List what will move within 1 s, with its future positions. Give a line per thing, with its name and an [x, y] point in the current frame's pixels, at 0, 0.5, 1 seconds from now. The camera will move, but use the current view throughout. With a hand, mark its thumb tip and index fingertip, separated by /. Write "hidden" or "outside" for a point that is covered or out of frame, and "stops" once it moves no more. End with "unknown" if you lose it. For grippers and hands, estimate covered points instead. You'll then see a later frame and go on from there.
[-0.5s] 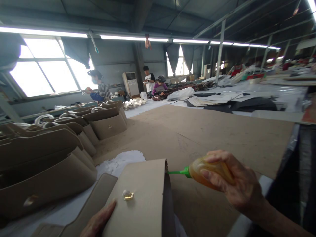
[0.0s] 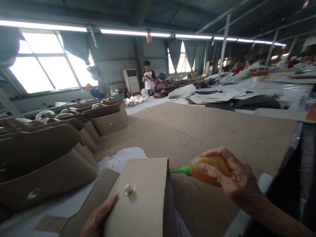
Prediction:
amber glue bottle with green nozzle: [208, 170] [213, 182] [227, 208]
right hand: [203, 162]/[206, 159] [206, 172]/[210, 169] [218, 194]/[221, 186]

